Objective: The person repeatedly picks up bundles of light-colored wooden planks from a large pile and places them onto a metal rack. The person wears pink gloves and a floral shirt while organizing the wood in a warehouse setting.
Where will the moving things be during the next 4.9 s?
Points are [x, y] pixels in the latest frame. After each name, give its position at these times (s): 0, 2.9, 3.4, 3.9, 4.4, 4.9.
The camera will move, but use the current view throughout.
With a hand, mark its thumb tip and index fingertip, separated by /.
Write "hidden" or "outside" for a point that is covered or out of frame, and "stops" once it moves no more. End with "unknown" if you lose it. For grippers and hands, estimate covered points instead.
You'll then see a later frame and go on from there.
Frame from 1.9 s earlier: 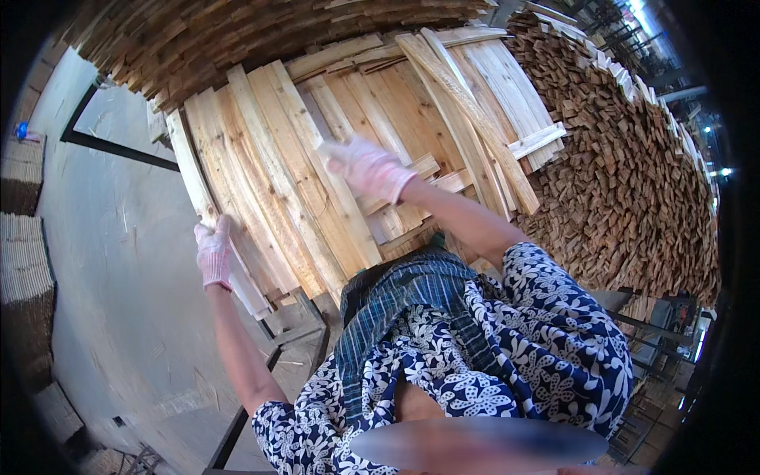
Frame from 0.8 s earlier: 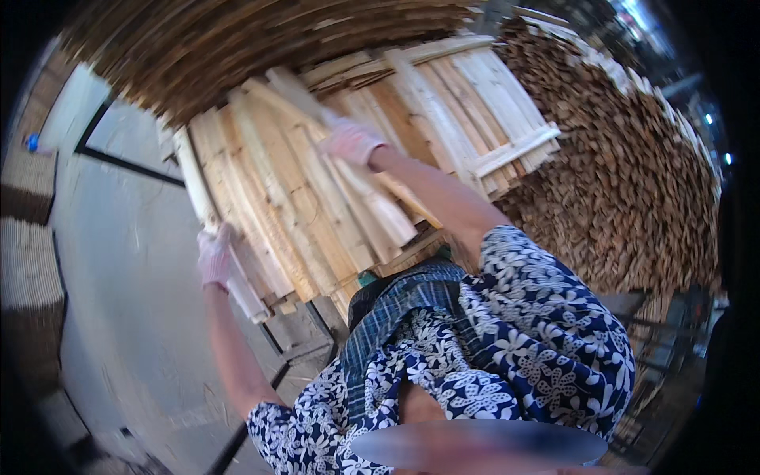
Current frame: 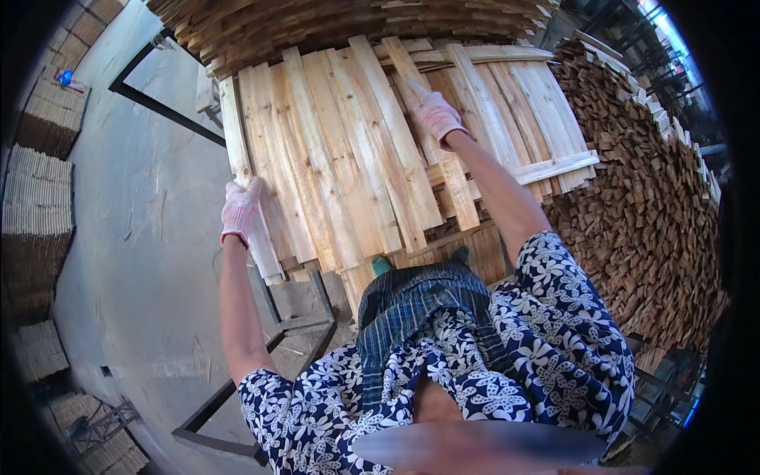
small bundle of wooden planks: hidden hidden hidden hidden [715, 158] [652, 172]

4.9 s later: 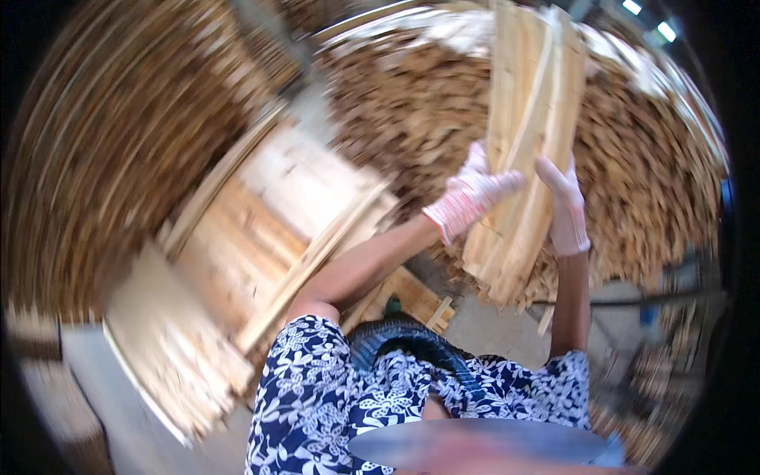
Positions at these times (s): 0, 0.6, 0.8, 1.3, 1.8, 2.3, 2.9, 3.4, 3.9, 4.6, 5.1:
small bundle of wooden planks: [528, 152] [315, 198] [324, 187] hidden hidden hidden hidden hidden hidden hidden hidden
light wooden plank: hidden [263, 217] [201, 265] [200, 298] hidden hidden hidden hidden hidden hidden hidden
tan wooden plank: hidden hidden [285, 191] [227, 252] [214, 278] [212, 281] hidden hidden hidden hidden hidden
pair of pale wooden slats: hidden hidden hidden hidden hidden [259, 225] [185, 323] [200, 342] [174, 348] [227, 410] [240, 418]
narrow pale wooden slats: hidden hidden hidden hidden hidden hidden [306, 185] [306, 185] [328, 191] [204, 259] [84, 241]
left hand: [526, 178]/[476, 139] [294, 251]/[271, 238] [237, 286]/[210, 279] [231, 306]/[210, 288] [248, 265]/[232, 249] [272, 226]/[240, 223] [203, 334]/[180, 329] [204, 331]/[178, 323] [174, 348]/[150, 335] [222, 408]/[229, 397] [251, 417]/[255, 398]
right hand: [546, 158]/[550, 136] [315, 208]/[329, 171] [320, 196]/[332, 160] [217, 262]/[227, 250] [279, 180]/[296, 149] [290, 154]/[300, 134] [234, 227]/[225, 199] [214, 241]/[213, 221] [312, 181]/[304, 157] [224, 255]/[197, 241] [104, 228]/[80, 229]

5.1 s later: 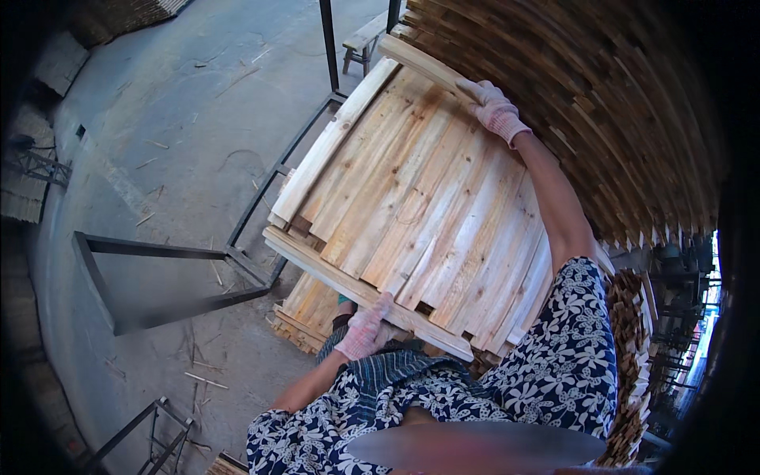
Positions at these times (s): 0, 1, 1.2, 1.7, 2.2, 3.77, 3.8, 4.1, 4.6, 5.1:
pair of pale wooden slats: [366, 294] [354, 276] [362, 276] [350, 259] [381, 227] hidden hidden hidden hidden hidden
narrow pale wooden slats: [475, 97] [406, 128] stops
left hand: [390, 306]/[393, 299] [386, 287]/[384, 282] [394, 291]/[385, 270] [390, 279]/[386, 253] [374, 230]/[397, 214] [682, 354]/[702, 333] [682, 358]/[702, 335] [683, 354]/[698, 336] [673, 362]/[697, 341] [669, 348]/[692, 338]
right hand: [470, 108]/[457, 82] [345, 142]/[316, 126] [348, 147]/[318, 130] [416, 310]/[403, 258] [441, 270]/[432, 237] [690, 357]/[704, 344] [692, 357]/[705, 344] [694, 354]/[702, 343] [689, 361]/[694, 357] [681, 362]/[692, 350]

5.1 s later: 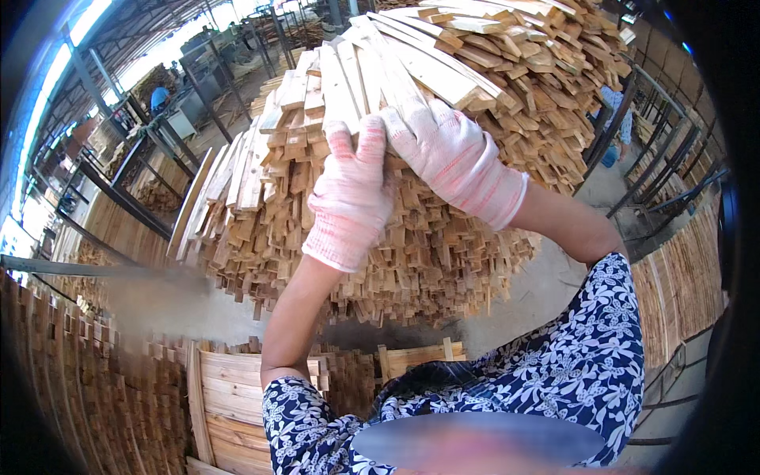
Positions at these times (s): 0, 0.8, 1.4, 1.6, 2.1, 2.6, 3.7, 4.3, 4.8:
large bundle of wooden planks: [370, 85] [368, 133] [371, 222] [365, 274] [314, 397] outside hidden hidden hidden
light wooden plank: hidden hidden hidden hidden hidden hidden outside [261, 452] [261, 457]
pale wooden plank: hidden hidden hidden hidden hidden hidden [256, 358] [256, 324] [263, 314]
tan wooden plank: hidden hidden hidden hidden hidden hidden [271, 387] [271, 387] [262, 404]
left hand: [381, 171]/[368, 116] [341, 139]/[339, 131] [311, 195]/[337, 179] [308, 248]/[342, 245] [262, 411]/[268, 379] outside outside [263, 436]/[248, 443] [278, 394]/[262, 393]
right hand: [413, 141]/[395, 115] [415, 103]/[385, 118] [433, 168]/[394, 149] [418, 172]/[372, 186] [330, 333]/[299, 309] outside [249, 374]/[222, 348] [255, 337]/[226, 321] [254, 329]/[239, 311]

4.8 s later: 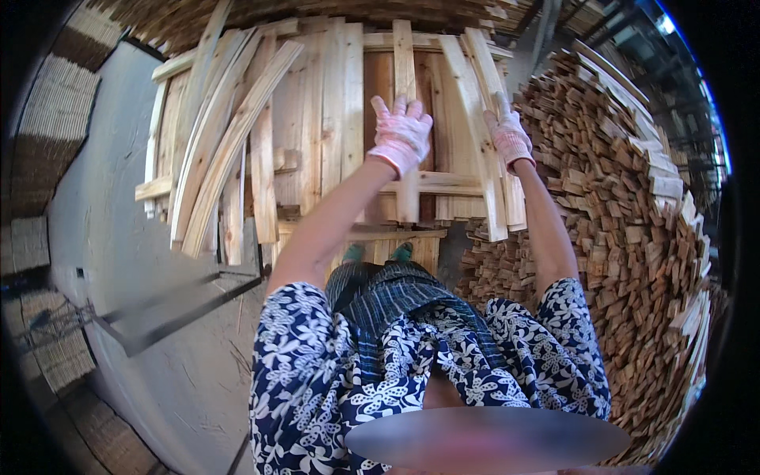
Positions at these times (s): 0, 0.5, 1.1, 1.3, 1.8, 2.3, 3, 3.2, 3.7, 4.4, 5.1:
pale wooden plank: [503, 121] [431, 99] [443, 108] hidden hidden hidden hidden hidden hidden hidden hidden
tan wooden plank: [406, 119] [378, 116] hidden hidden hidden hidden hidden hidden hidden hidden hidden
pair of light wooden planks: [232, 137] [213, 162] [278, 150] [357, 150] [465, 114] [465, 118] [461, 118] hidden hidden hidden hidden
handful of wooden planks: hidden hidden hidden [199, 145] [213, 138] [241, 146] [357, 163] [374, 160] [494, 118] [476, 124] hidden
pair of light wooden planks: hidden hidden hidden hidden hidden hidden [202, 165] [202, 165] [218, 153] [366, 122] [444, 130]
left hand: [424, 136]/[420, 119] [249, 161]/[243, 132] [312, 127]/[288, 107] [366, 148]/[359, 119] [214, 175]/[184, 156] [245, 179]/[260, 174] [357, 194]/[361, 193] [370, 200]/[370, 181] [236, 191]/[214, 155] [351, 179]/[323, 133] [423, 159]/[403, 128]
right hand: [484, 110]/[496, 94] [417, 97]/[428, 80] [371, 97]/[385, 66] [354, 96]/[369, 79] [435, 90]/[456, 75] [454, 100]/[459, 85] [368, 97]/[374, 106] [377, 129]/[417, 114] [474, 112]/[497, 89] [468, 120]/[484, 111] [468, 91]/[492, 79]

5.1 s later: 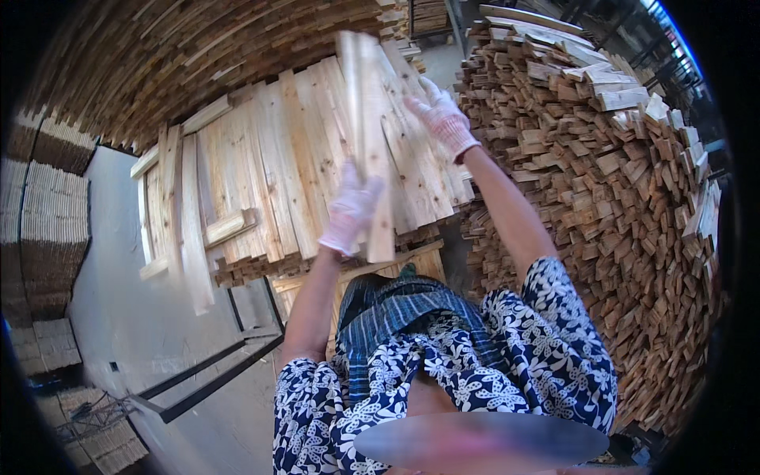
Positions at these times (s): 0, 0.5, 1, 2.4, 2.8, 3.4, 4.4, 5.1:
pair of light wooden planks: [368, 148] [471, 123] [483, 112] [493, 116] [483, 109] [477, 101] [491, 83] [476, 113]
pair of brown and pale slats: hidden [190, 217] [179, 182] [315, 189] [410, 280] [424, 228] [417, 222] [375, 230]
left hand: [379, 179]/[355, 157] [263, 175]/[243, 164] [187, 196]/[174, 179] [312, 154]/[301, 151] [367, 265]/[381, 264] [403, 226]/[403, 225] [437, 219]/[411, 204] [421, 227]/[416, 200]
right hand: [404, 101]/[425, 80] [459, 106]/[462, 85] [474, 104]/[460, 89] [470, 89]/[457, 74] [450, 82]/[449, 60] [458, 82]/[448, 66] [467, 56]/[459, 41] [486, 237]/[444, 187]

